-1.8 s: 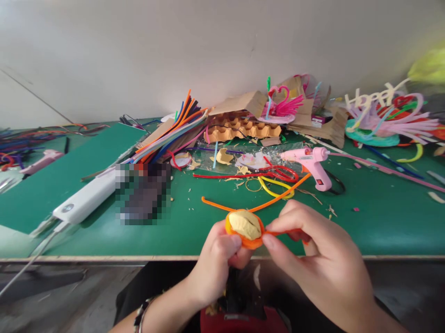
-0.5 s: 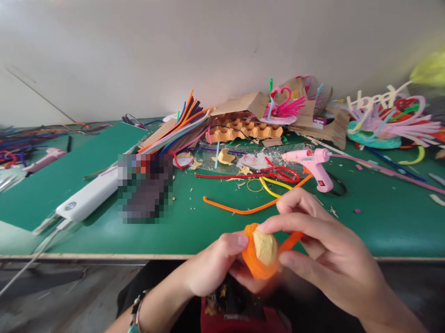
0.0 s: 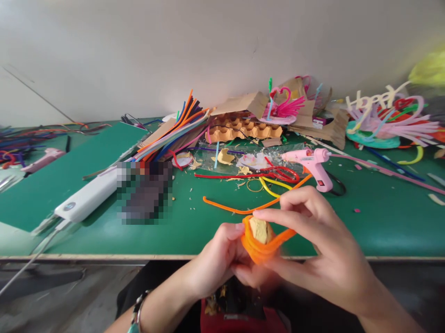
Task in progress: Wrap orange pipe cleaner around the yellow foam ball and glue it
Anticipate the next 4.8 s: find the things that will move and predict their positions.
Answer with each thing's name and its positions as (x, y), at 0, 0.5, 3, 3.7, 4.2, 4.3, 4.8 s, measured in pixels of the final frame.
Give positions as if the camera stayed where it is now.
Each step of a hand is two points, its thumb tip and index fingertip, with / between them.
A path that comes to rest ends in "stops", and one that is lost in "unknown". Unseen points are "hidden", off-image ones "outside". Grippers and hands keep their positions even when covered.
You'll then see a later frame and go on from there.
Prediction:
yellow foam ball: (260, 232) (264, 236) (233, 206) (226, 201) stops
coiled orange pipe cleaner: (263, 253) (267, 257) (240, 228) (235, 221) (233, 225) stops
pink hot glue gun: (312, 164) (312, 164) (334, 148) (326, 190) (325, 189) (325, 189) (325, 183)
left hand: (248, 220)/(252, 267) (258, 250)/(271, 243) (233, 217)/(237, 189) (230, 208)/(231, 187) (226, 209)/(229, 190) (226, 210)/(229, 191) (227, 213)/(233, 194)
right hand: (263, 245)/(254, 217) (269, 245)/(258, 224) (326, 167)/(324, 163) (298, 206)/(324, 223) (309, 201)/(337, 222) (310, 201)/(337, 221) (310, 197)/(332, 214)

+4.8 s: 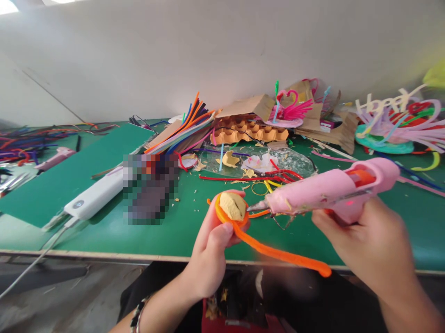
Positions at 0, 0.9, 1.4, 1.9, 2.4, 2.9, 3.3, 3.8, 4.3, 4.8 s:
yellow foam ball: (232, 207) (239, 211) (245, 216) (253, 222) (258, 228) (264, 241) (261, 243) (262, 252) (265, 236) (264, 223)
coiled orange pipe cleaner: (238, 231) (248, 234) (256, 238) (260, 241) (263, 249) (267, 265) (264, 264) (264, 271) (269, 252) (268, 239)
pink hot glue gun: (335, 190) (317, 171) stops
left hand: (233, 217)/(238, 197) (234, 222)/(237, 204) (241, 228)/(240, 202) (250, 236)/(251, 210) (255, 243)/(260, 241) (254, 258)/(264, 249) (275, 295)/(264, 259) (289, 313)/(257, 281) (279, 266)/(270, 256) (262, 222)/(284, 237)
right hand: (319, 203)/(343, 222) (322, 222)/(316, 201) (285, 236)/(286, 247) (281, 222)/(283, 232) (272, 227)/(283, 232) (278, 231)/(286, 243) (275, 235)/(288, 250) (277, 245)/(257, 237) (282, 231)/(264, 226) (286, 230)/(281, 237)

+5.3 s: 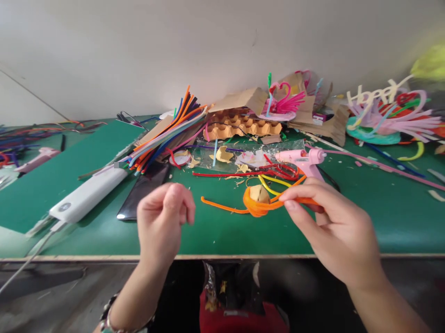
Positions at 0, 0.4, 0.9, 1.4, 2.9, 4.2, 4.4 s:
yellow foam ball: (259, 196) (260, 190) (246, 203) (245, 203) (257, 215) (256, 219) (258, 219)
coiled orange pipe cleaner: (261, 207) (262, 200) (251, 216) (249, 217) (260, 227) (262, 220) (264, 220)
left hand: (185, 181)/(195, 194) (242, 203)/(243, 205) (252, 207)/(266, 210) (246, 208)/(263, 212) (247, 202)/(251, 253) (265, 222)/(251, 237) (267, 220)/(252, 236)
right hand: (285, 199)/(283, 206) (291, 196)/(285, 199) (267, 210)/(261, 215) (270, 209)/(268, 215) (261, 235)/(256, 205) (277, 213)/(272, 228) (282, 210)/(270, 224)

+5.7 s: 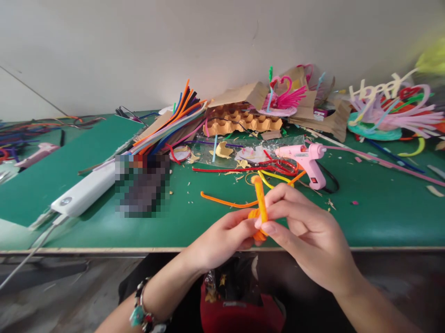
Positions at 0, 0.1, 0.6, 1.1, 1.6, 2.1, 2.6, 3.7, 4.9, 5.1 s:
yellow foam ball: (257, 228) (257, 227) (236, 192) (231, 187) (232, 189) (232, 188) (229, 187) (222, 186) (241, 198) (237, 197)
coiled orange pipe cleaner: (261, 222) (263, 225) (233, 197) (227, 194) (229, 195) (229, 194) (226, 193) (219, 193) (244, 210) (242, 209)
pink hot glue gun: (306, 159) (306, 159) (307, 158) (351, 150) (303, 175) (299, 175) (298, 174) (306, 160) stops
left hand: (272, 221)/(262, 236) (265, 212)/(266, 232) (228, 187)/(245, 192) (222, 185)/(239, 195) (225, 184)/(241, 195) (223, 186)/(241, 194) (219, 185)/(237, 194) (213, 185)/(223, 195) (239, 191)/(240, 202) (237, 191)/(239, 208)
right hand: (262, 221)/(262, 230) (272, 210)/(267, 217) (305, 167)/(314, 164) (307, 171)/(326, 172) (286, 196)/(306, 202) (290, 195)/(306, 200) (294, 195)/(304, 198) (293, 179)/(305, 176) (266, 212)/(256, 217) (268, 209)/(258, 216)

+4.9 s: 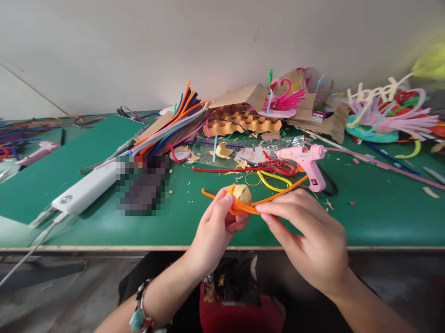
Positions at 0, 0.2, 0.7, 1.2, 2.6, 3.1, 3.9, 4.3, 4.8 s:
yellow foam ball: (241, 196) (238, 195) (239, 199) (246, 201) (253, 205) (246, 197) (255, 208) stops
coiled orange pipe cleaner: (244, 208) (242, 207) (243, 211) (249, 215) (254, 218) (250, 207) (257, 220) (258, 221) (256, 223)
left hand: (239, 190)/(240, 200) (238, 190)/(239, 206) (238, 193)/(237, 215) (244, 196)/(256, 204) (246, 190)/(256, 218) (244, 186)/(250, 215) (259, 213)/(253, 226) (256, 214)/(253, 220) (247, 218)/(249, 223)
right hand: (265, 210)/(256, 215) (267, 207)/(257, 213) (265, 203)/(266, 211) (267, 202)/(268, 210) (269, 198)/(268, 203) (257, 211)/(256, 187) (252, 212)/(253, 200) (252, 213)/(253, 199) (250, 213)/(250, 202)

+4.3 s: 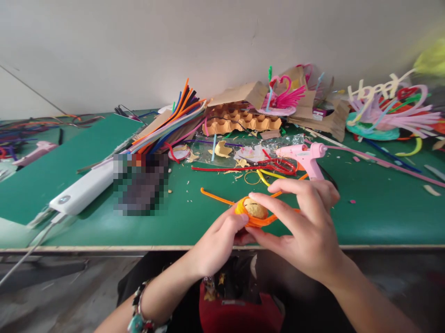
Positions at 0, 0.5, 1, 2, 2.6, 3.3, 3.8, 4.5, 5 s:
yellow foam ball: (254, 208) (252, 209) (242, 199) (246, 207) (251, 223) (253, 235) (254, 237) (254, 236) (256, 223)
coiled orange pipe cleaner: (257, 221) (254, 223) (248, 214) (250, 221) (252, 239) (240, 234) (239, 236) (251, 255) (256, 242)
left hand: (254, 213)/(251, 220) (246, 218)/(248, 223) (239, 209)/(235, 216) (242, 216)/(242, 225) (240, 229)/(247, 248) (247, 259)/(250, 256) (244, 259)/(251, 262) (247, 248)/(257, 272) (250, 226)/(243, 257)
right hand: (251, 213)/(252, 199) (249, 212)/(248, 202) (258, 207)/(262, 217) (260, 208)/(265, 211) (262, 228)/(243, 213) (267, 243)/(250, 229) (264, 244)/(247, 228) (265, 255)/(255, 233) (265, 247)/(255, 219)

